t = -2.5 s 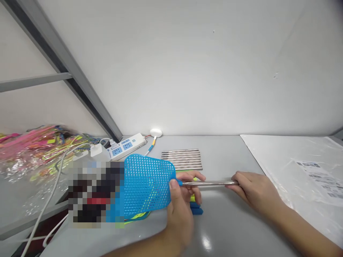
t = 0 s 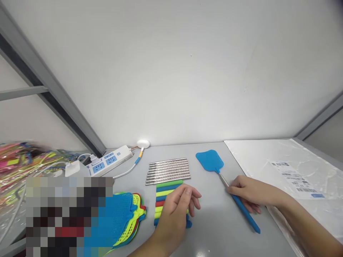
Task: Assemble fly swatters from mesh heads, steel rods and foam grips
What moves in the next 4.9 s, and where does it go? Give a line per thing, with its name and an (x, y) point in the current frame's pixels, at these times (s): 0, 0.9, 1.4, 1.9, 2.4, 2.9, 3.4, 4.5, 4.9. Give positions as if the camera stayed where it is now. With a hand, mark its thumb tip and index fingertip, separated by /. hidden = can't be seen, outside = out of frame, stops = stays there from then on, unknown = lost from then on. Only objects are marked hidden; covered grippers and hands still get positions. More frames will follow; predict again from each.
telescopic steel rod: (168, 161) (168, 161) (168, 161) (168, 161) (169, 165) (167, 154) (194, 202) outside outside
blue foam grip: (188, 224) (188, 224) (188, 224) (188, 224) (188, 224) (188, 224) (186, 240) (194, 227) (198, 226)
left hand: (190, 185)/(200, 199) (189, 197)/(198, 211) (202, 236)/(198, 244) (173, 253)/(171, 250) outside/(170, 253) (175, 250)/(169, 244) outside/(179, 254) outside/(209, 244) outside/(214, 243)
right hand: (226, 187)/(245, 203) (228, 183)/(243, 193) (225, 185)/(240, 194) unknown

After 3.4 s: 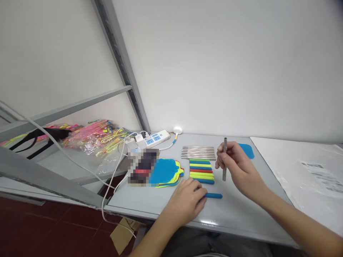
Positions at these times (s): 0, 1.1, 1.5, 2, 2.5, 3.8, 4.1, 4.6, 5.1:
telescopic steel rod: (225, 159) (279, 185) (276, 185) (295, 229) (283, 248) (220, 192) (218, 190) (250, 197) (261, 195)
blue foam grip: (210, 196) (217, 186) (221, 186) (234, 227) (229, 243) (234, 201) (233, 201) (248, 213) (247, 219)
blue mesh swatter head: (163, 171) (163, 171) (163, 171) (163, 171) (163, 171) (166, 170) (165, 169) (218, 213) (236, 182)
left hand: (205, 199)/(208, 196) (229, 194)/(230, 190) (231, 194)/(235, 189) (210, 197)/(228, 201) (189, 200)/(220, 217) (176, 179)/(173, 170) (173, 179)/(176, 177) (209, 191)/(206, 188) (230, 208)/(223, 187)
right hand: (223, 152)/(220, 153) (283, 181)/(291, 185) (279, 178)/(286, 184) (307, 223)/(310, 243) (299, 229)/outside (226, 201)/(225, 193) (227, 201)/(224, 193) (241, 207)/(233, 196) (246, 199)/(241, 200)

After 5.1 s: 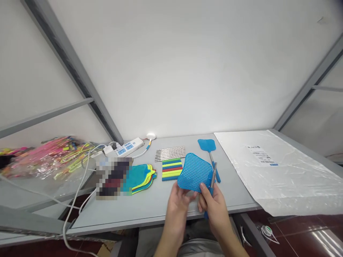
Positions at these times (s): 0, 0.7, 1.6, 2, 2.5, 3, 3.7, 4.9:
telescopic steel rod: (213, 178) (185, 196) (186, 201) (192, 201) (201, 208) (201, 203) (181, 209) (178, 199)
blue foam grip: (208, 202) (203, 210) hidden hidden hidden hidden hidden (272, 220)
blue mesh swatter head: (195, 173) (147, 185) (146, 185) (156, 183) (167, 186) (166, 188) (94, 203) (65, 197)
left hand: (184, 194)/(185, 180) (152, 188)/(153, 179) (165, 192)/(172, 190) (173, 192)/(180, 189) (184, 197)/(191, 197) (191, 196)/(194, 193) (132, 202)/(142, 194) (158, 196)/(169, 194)
right hand: (201, 184)/(200, 187) (188, 203)/(183, 199) (190, 208)/(185, 198) (196, 207)/(191, 202) (206, 213)/(203, 225) (205, 207)/(208, 217) (219, 216)/(224, 230) (227, 209)/(224, 214)

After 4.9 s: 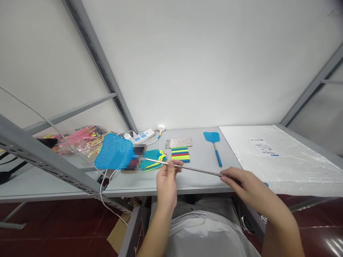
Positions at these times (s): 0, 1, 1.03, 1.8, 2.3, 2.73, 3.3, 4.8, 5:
telescopic steel rod: (185, 168) (187, 145) (187, 144) (166, 131) (182, 136) (189, 137) (189, 139) (209, 136) (194, 140)
blue foam grip: (256, 183) (279, 168) (279, 166) (232, 133) (243, 132) (233, 125) (231, 122) hidden (225, 131)
blue mesh swatter head: (115, 152) (116, 119) (119, 118) (118, 107) (124, 118) (123, 124) (124, 137) (164, 137) (152, 137)
left hand: (170, 163)/(178, 164) (161, 132)/(164, 137) (160, 130)/(163, 135) (170, 126)/(176, 130) (163, 129)/(167, 132) (167, 132)/(172, 135) (161, 135)/(167, 136) (173, 137)/(176, 138) (160, 136)/(161, 138)
right hand: (223, 177)/(220, 182) (245, 163)/(245, 164) (244, 161)/(245, 162) (213, 137)/(211, 138) (225, 140)/(225, 139) (212, 141)/(212, 140) (219, 140)/(219, 140) (187, 139)/(186, 141) (194, 143)/(194, 144)

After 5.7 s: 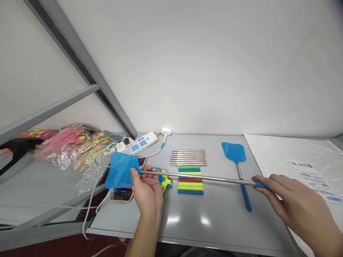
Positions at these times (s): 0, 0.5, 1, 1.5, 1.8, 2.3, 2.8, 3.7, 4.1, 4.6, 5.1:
telescopic steel rod: (198, 177) (205, 181) (190, 174) (215, 174) (228, 169) (229, 172) (228, 170) (226, 167) stops
blue foam grip: (265, 186) (241, 193) (230, 195) (226, 192) (235, 190) (238, 199) (239, 196) (234, 189) (232, 185) (231, 184) (232, 189)
blue mesh swatter head: (123, 171) (158, 164) (144, 150) (194, 140) (219, 145) (221, 151) (219, 148) stops
left hand: (132, 169)/(142, 170) (169, 168)/(179, 169) (164, 156)/(171, 154) (214, 160)/(220, 160) (237, 184)/(233, 167) (231, 192)/(241, 182) (237, 189)/(238, 178) (235, 187)/(234, 174) (233, 186)/(233, 174) (233, 187)/(233, 174) (235, 191)/(237, 177)
right hand: (259, 191)/(255, 181) (237, 198)/(231, 192) (234, 203)/(234, 211) (232, 196)/(224, 206) (239, 193)/(228, 189) (239, 203)/(237, 186) (249, 197)/(248, 189) (244, 195)/(241, 187) (241, 194)/(237, 187) (241, 193)/(237, 187) (258, 192)/(249, 184)

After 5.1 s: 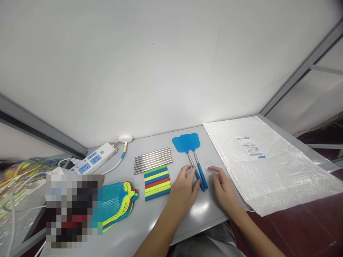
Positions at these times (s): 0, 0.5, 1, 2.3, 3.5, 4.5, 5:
left hand: (198, 181)/(198, 167) (182, 198)/(183, 192) (167, 201)/(168, 197) (165, 200)/(168, 197) (202, 190)/(200, 174) (199, 191)/(196, 176) (147, 212)/(151, 203)
right hand: (214, 174)/(209, 170) (211, 181)/(208, 174) (208, 191)/(207, 176) (205, 175)/(205, 169) (200, 174)/(199, 169) (201, 174)/(201, 169) (160, 165)/(160, 164)

